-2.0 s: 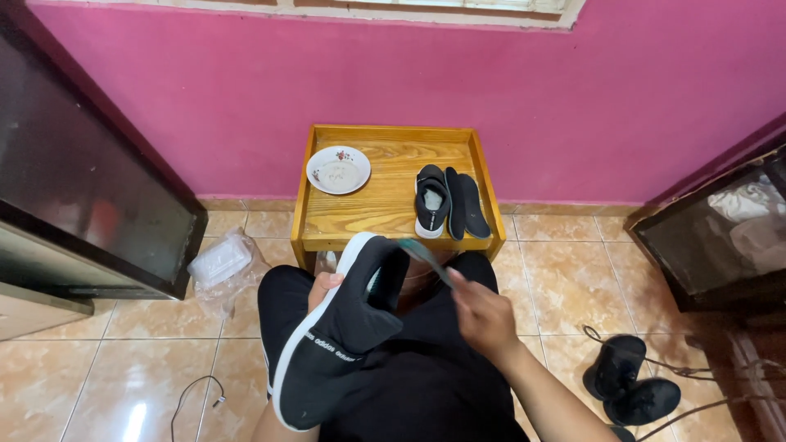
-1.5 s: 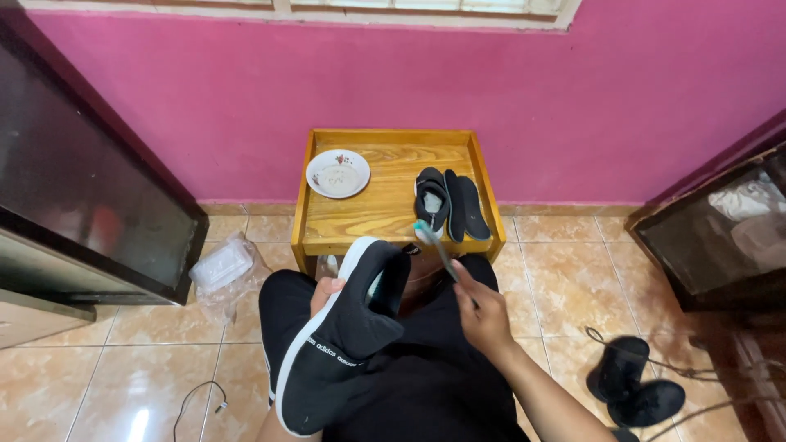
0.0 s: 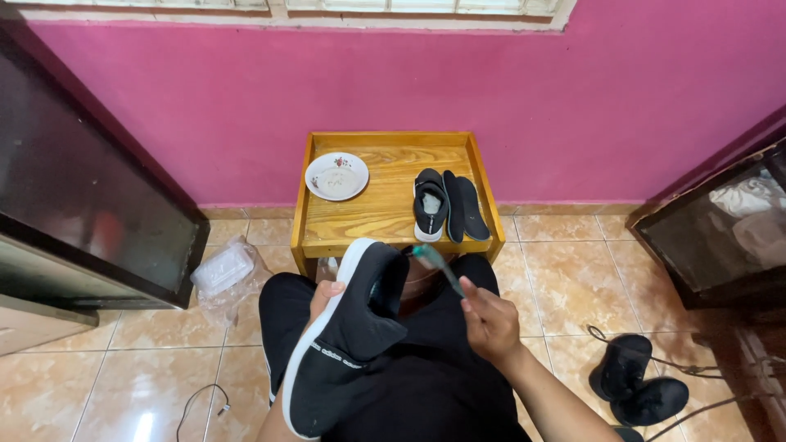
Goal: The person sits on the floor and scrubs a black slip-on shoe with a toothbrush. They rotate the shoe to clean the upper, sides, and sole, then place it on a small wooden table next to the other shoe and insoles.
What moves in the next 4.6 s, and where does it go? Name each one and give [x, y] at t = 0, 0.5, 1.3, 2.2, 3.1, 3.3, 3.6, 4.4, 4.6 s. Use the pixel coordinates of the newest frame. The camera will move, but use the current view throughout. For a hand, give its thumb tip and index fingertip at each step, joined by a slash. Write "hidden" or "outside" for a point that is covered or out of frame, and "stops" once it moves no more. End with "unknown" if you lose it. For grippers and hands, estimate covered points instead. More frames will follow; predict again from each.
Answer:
black slip-on shoe with white sole: [345, 336] [343, 337] [344, 330] [338, 326] [331, 317] [329, 318] [343, 325] [348, 321] [351, 317]
teal toothbrush: [450, 276] [437, 263] [427, 283] [429, 245] [440, 251] [412, 298] [421, 278] [424, 315] [435, 303]
left hand: [345, 271]/[385, 250] [342, 280]/[383, 256] [383, 298]/[390, 259] [335, 264]/[362, 247] [363, 263]/[359, 236] [368, 266]/[360, 239] [385, 268]/[377, 243] [332, 285]/[363, 250] [335, 284]/[331, 239]
right hand: [459, 299]/[452, 285] [456, 292]/[448, 272] [451, 303]/[443, 284] [446, 278]/[433, 255] [454, 283]/[446, 271] [441, 304]/[433, 296] [445, 305]/[432, 285] [457, 330]/[438, 307] [469, 324]/[449, 300]

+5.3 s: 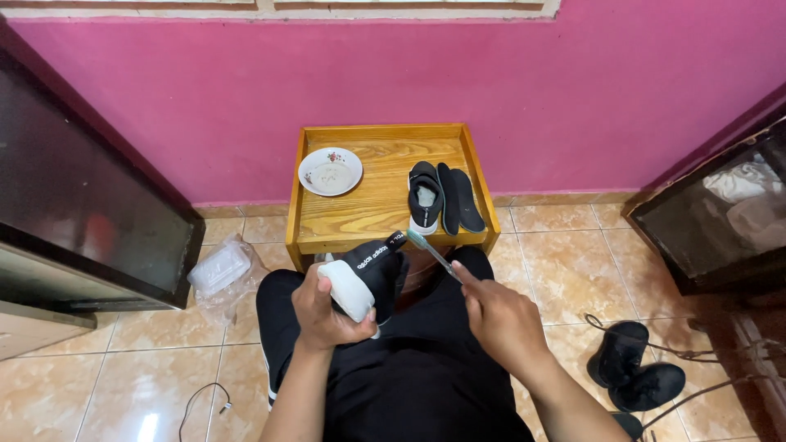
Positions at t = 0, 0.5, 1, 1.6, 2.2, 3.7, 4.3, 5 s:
black slip-on shoe with white sole: [366, 282] [359, 280] [342, 293] [340, 296] [340, 296] [334, 288] [318, 280] [310, 274]
teal toothbrush: [443, 262] [446, 250] [401, 295] [430, 256] [407, 268] [390, 274] [386, 288] [373, 289]
left hand: [370, 307]/[326, 282] [366, 294]/[304, 248] [314, 255]/[334, 244] [310, 250]/[329, 246] [307, 266]/[325, 259] [291, 261]/[303, 243] [256, 265]/[279, 236] [262, 260]/[242, 246]
right hand: [469, 300]/[451, 267] [465, 285]/[451, 259] [435, 306]/[427, 306] [441, 285]/[434, 266] [432, 291]/[418, 269] [411, 301]/[405, 298] [421, 312]/[403, 291] [406, 310]/[388, 294]

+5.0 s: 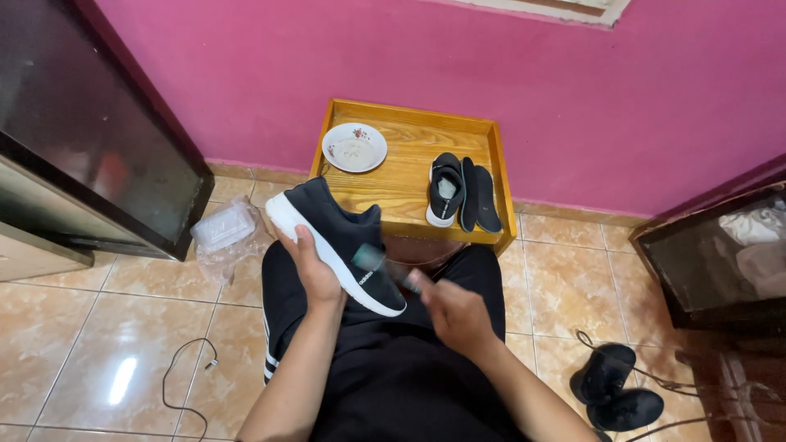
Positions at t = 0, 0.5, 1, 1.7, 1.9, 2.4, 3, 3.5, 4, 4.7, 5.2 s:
black slip-on shoe with white sole: [338, 247] [357, 253] [371, 267] [368, 262] [371, 263] [350, 277] [348, 295] [347, 294] [341, 301] [342, 312] [345, 272]
teal toothbrush: [397, 273] [410, 273] [420, 268] [417, 256] [411, 278] [474, 219] [425, 259] [401, 286] [400, 309] [423, 282] [413, 280]
left hand: [296, 225]/[273, 208] [333, 215]/[297, 198] [348, 216]/[326, 195] [342, 215]/[319, 195] [345, 215]/[321, 194] [358, 211]/[338, 207] [357, 242]/[339, 242] [338, 288]/[325, 291] [374, 259]/[362, 272] [376, 252]/[391, 288] [339, 229]/[368, 243]
right hand: [427, 298]/[412, 280] [441, 289]/[428, 278] [456, 272]/[438, 263] [448, 280]/[433, 267] [450, 285]/[434, 275] [481, 255]/[475, 243] [448, 291]/[438, 269] [443, 309]/[422, 292] [454, 314]/[427, 301] [466, 291]/[452, 274] [437, 321]/[423, 300]

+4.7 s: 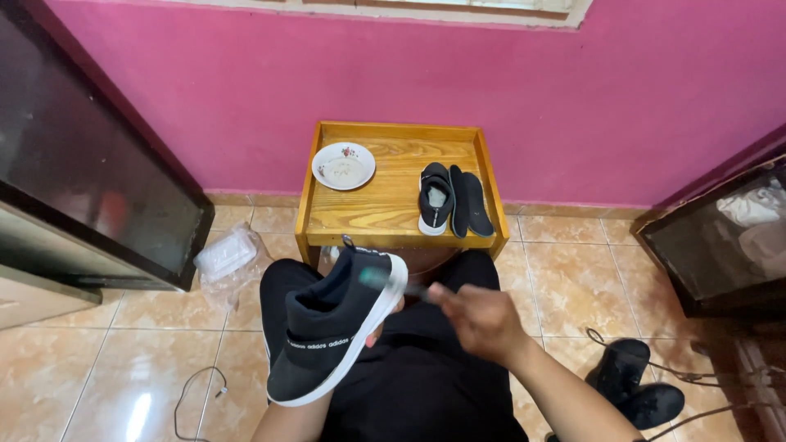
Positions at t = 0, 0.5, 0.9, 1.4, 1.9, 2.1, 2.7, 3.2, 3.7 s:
black slip-on shoe with white sole: [334, 325] [336, 287] [337, 280] [320, 259] [309, 256] [302, 252] [300, 257] [328, 278] [340, 285]
teal toothbrush: [409, 289] [399, 288] [383, 348] [380, 339] [391, 311] [392, 309] [397, 312] [400, 310] [391, 322]
left hand: [363, 264]/[381, 298] [326, 245]/[356, 256] [300, 242]/[326, 234] [269, 246]/[295, 225] [252, 261]/[275, 237] [244, 263]/[267, 241] [241, 262]/[269, 234] [319, 233]/[348, 222] [343, 259]/[358, 235]
right hand: [452, 294]/[436, 278] [426, 326]/[411, 306] [426, 346]/[404, 329] [422, 341]/[403, 321] [424, 332]/[407, 311] [429, 326]/[413, 305] [433, 324]/[417, 307] [438, 317]/[424, 311] [426, 331]/[409, 314]

